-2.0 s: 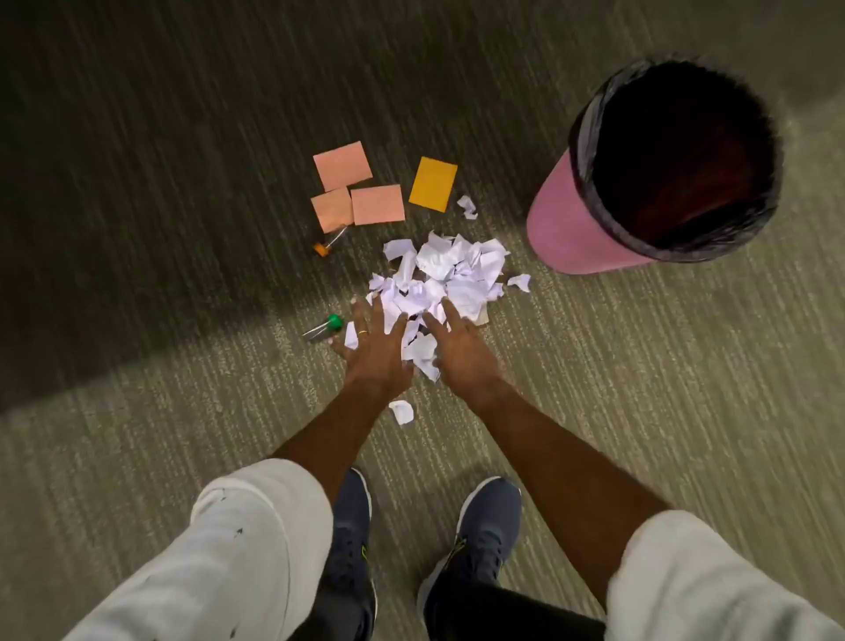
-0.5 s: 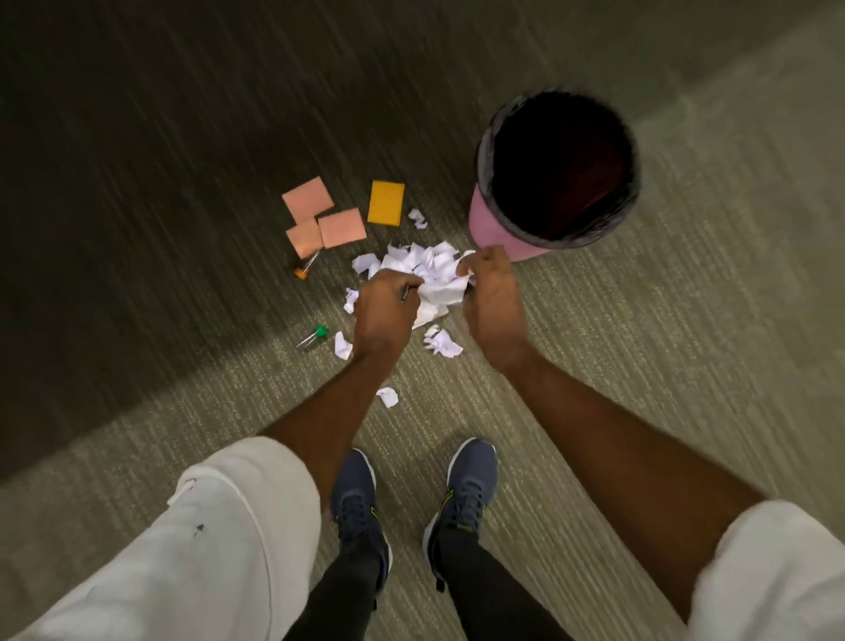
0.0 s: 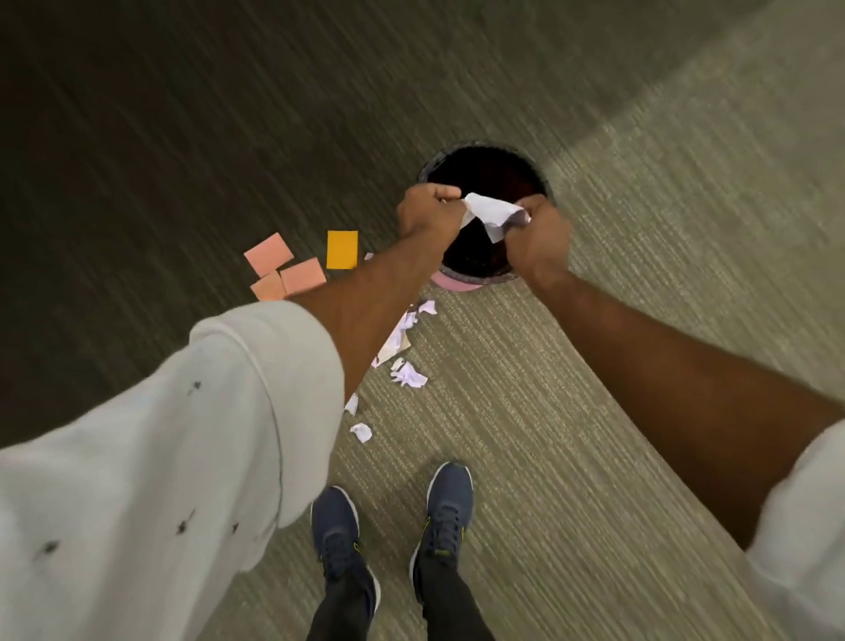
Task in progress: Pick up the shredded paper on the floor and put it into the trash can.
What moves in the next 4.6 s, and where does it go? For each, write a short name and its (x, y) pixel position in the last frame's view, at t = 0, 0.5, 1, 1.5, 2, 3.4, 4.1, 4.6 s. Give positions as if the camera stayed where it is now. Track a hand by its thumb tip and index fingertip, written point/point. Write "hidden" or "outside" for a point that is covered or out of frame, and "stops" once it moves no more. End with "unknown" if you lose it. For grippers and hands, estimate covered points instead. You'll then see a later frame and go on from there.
white paper scrap bunch: (492, 214) (474, 231) stops
crumpled white paper scraps: (409, 375) (409, 375) (409, 375) (409, 375) (409, 375) (416, 314) (517, 202) hidden
torn white paper scraps: hidden (343, 396) (343, 396) (343, 396) (343, 396) (393, 331) (481, 191) hidden
left hand: (460, 205)/(456, 197) (476, 208)/(478, 190) (386, 322)/(380, 311) (354, 442)/(362, 407) (363, 444)/(372, 403) (369, 334)/(378, 332) (473, 200)/(470, 190) (474, 200)/(466, 179)
right hand: (522, 217)/(520, 211) (536, 234)/(532, 201) (445, 336)/(437, 311) (403, 401)/(398, 371) (414, 390)/(387, 373) (428, 316)/(422, 297) (508, 211)/(520, 188) (519, 208)/(535, 182)

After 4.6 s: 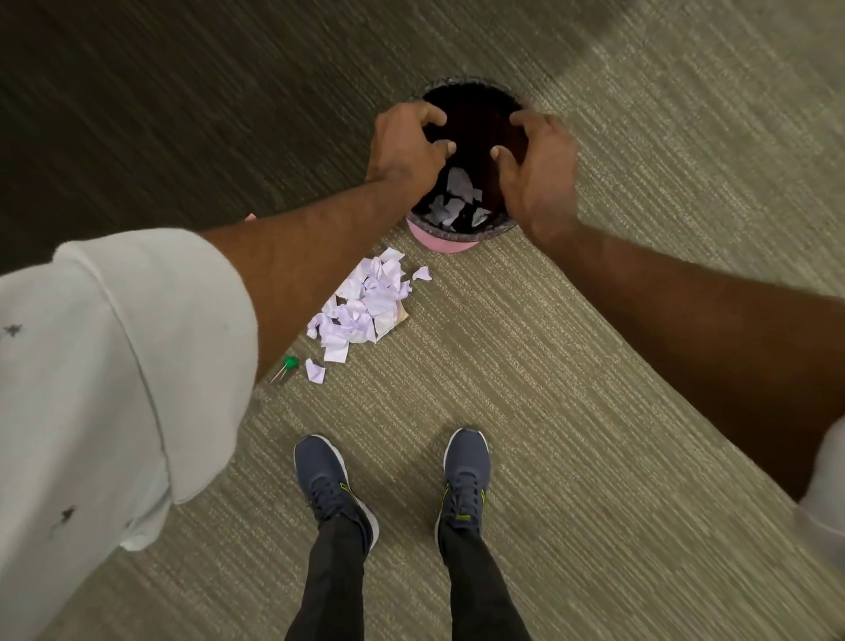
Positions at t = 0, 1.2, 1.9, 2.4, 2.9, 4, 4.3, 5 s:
torn white paper scraps: hidden hidden hidden (339, 345) (366, 259) hidden hidden hidden
torn white paper scraps: hidden hidden hidden (373, 330) (402, 243) (466, 196) hidden hidden
left hand: (451, 141)/(440, 118) (342, 345)/(336, 326) (353, 344)/(359, 325) (334, 348)/(338, 341) (363, 262)/(369, 260) (449, 155)/(444, 116) (406, 197)/(406, 165) (342, 384)/(319, 346)
right hand: (504, 145)/(519, 110) (380, 339)/(368, 315) (393, 332)/(376, 317) (388, 328)/(382, 328) (420, 246)/(419, 243) (487, 161)/(483, 126) (468, 175)/(467, 162) (379, 358)/(375, 318)

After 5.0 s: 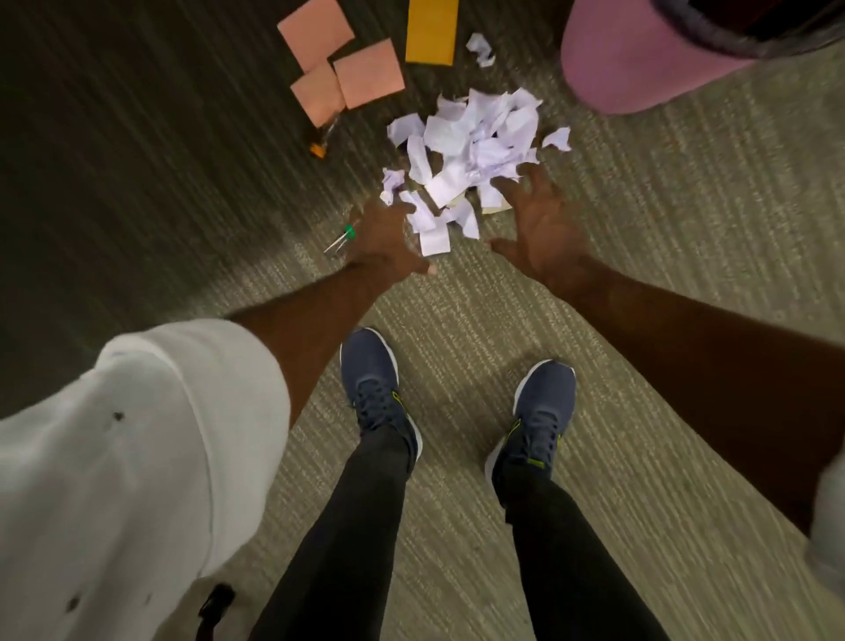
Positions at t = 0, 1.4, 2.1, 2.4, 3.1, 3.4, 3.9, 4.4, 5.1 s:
large bunch of shredded paper: hidden (448, 197) (478, 186) (477, 198) (523, 132) outside outside outside hidden
left hand: (436, 271)/(407, 211) (406, 224)/(410, 212) (448, 210)/(467, 182) (441, 223)/(445, 200) (467, 160)/(465, 130) (593, 28)/outside outside outside (492, 103)/(477, 89)
right hand: (492, 246)/(500, 184) (458, 214)/(458, 201) (493, 191)/(515, 186) (489, 206)/(513, 198) (566, 168)/(590, 155) (726, 41)/(742, 24) outside outside (598, 209)/(607, 175)

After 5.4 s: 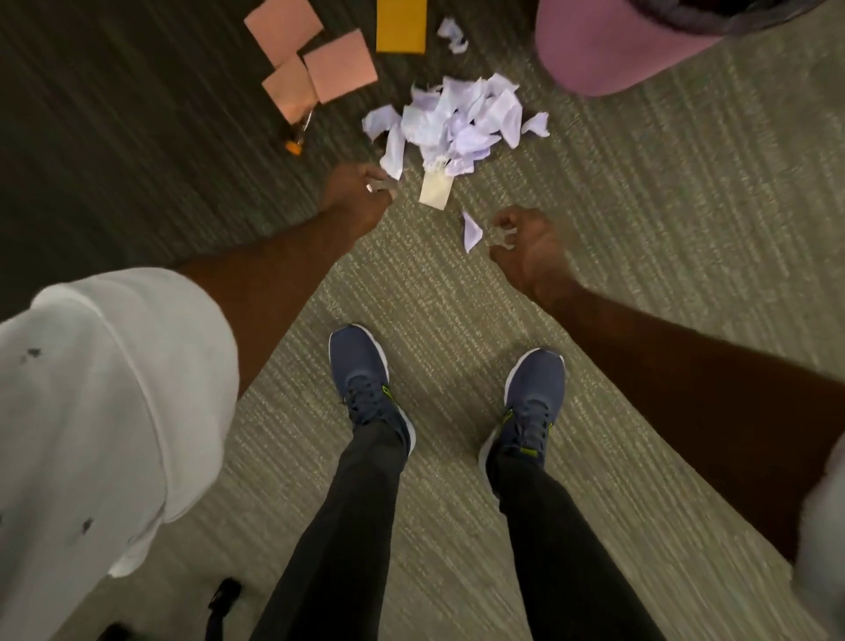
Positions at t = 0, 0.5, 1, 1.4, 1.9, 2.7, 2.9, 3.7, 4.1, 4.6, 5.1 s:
handful of white paper strips: (409, 132) (409, 132) (409, 132) (419, 119) (425, 133) outside outside outside hidden hidden hidden
handful of crumpled paper: (470, 143) (470, 143) (470, 143) (461, 159) (460, 165) (526, 86) (607, 7) outside hidden hidden hidden
left hand: (392, 194)/(385, 185) (390, 209)/(376, 176) (412, 166)/(413, 145) (433, 168)/(435, 140) (414, 163)/(422, 152) (432, 52)/(438, 16) outside outside outside (438, 216)/(428, 187) (411, 230)/(392, 202)
right hand: (494, 258)/(498, 231) (459, 236)/(452, 202) (470, 179)/(458, 123) (461, 182)/(450, 137) (458, 173)/(449, 140) (547, 104)/(532, 48) (638, 26)/outside outside outside (571, 154)/(559, 124) (500, 181)/(509, 109)

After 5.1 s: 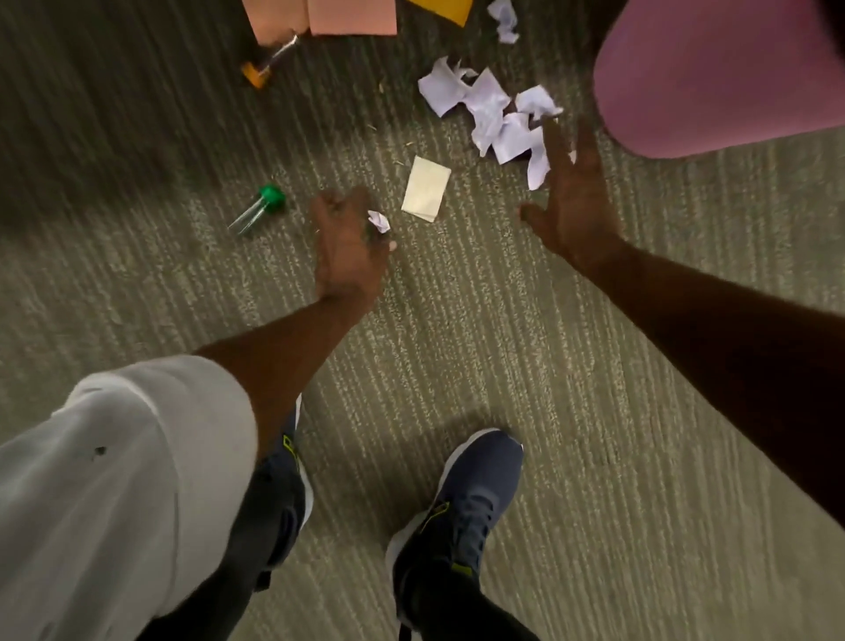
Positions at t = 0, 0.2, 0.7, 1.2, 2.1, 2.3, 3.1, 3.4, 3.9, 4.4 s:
cream paper piece: (426, 188) (426, 188) (432, 182) hidden hidden hidden hidden (722, 25) (722, 25) hidden
small crumpled paper scrap: (379, 221) (377, 219) (448, 215) (390, 219) hidden hidden outside hidden hidden hidden
white paper scrap bunch: (526, 135) (521, 130) (480, 185) (507, 210) outside outside outside hidden hidden hidden
left hand: (386, 239)/(371, 194) (382, 233)/(383, 199) (442, 217)/(455, 170) (400, 238)/(399, 218) unknown
right hand: (515, 213)/(552, 127) (498, 189)/(525, 78) (489, 194)/(484, 168) (527, 203)/(527, 196) unknown

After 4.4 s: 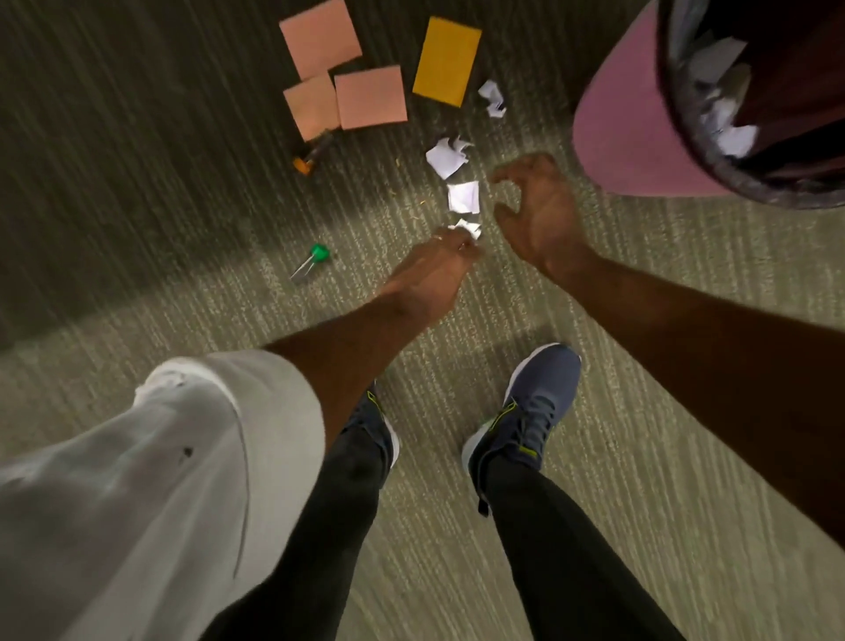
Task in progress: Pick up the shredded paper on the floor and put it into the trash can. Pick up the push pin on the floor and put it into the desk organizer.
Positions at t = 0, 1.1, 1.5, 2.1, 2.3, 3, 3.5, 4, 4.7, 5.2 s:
torn white paper scraps: (462, 196) (481, 218) (411, 266) (565, 161) (745, 54) outside hidden hidden hidden hidden
small crumpled paper scrap: (492, 98) (497, 110) (510, 185) (725, 170) outside hidden hidden hidden hidden hidden
left hand: (449, 273)/(482, 248) (460, 219)/(478, 201) (404, 270)/(415, 256) (574, 177)/(567, 168) (773, 57)/(724, 88) outside (496, 271)/(490, 270) (373, 253)/(378, 253) (392, 198)/(392, 188) (390, 171)/(393, 175)
right hand: (507, 211)/(497, 181) (492, 119)/(514, 83) (515, 194)/(512, 174) (716, 180)/(716, 143) outside outside (686, 207)/(682, 179) (460, 252)/(456, 240) (416, 218)/(415, 212) (429, 204)/(427, 205)

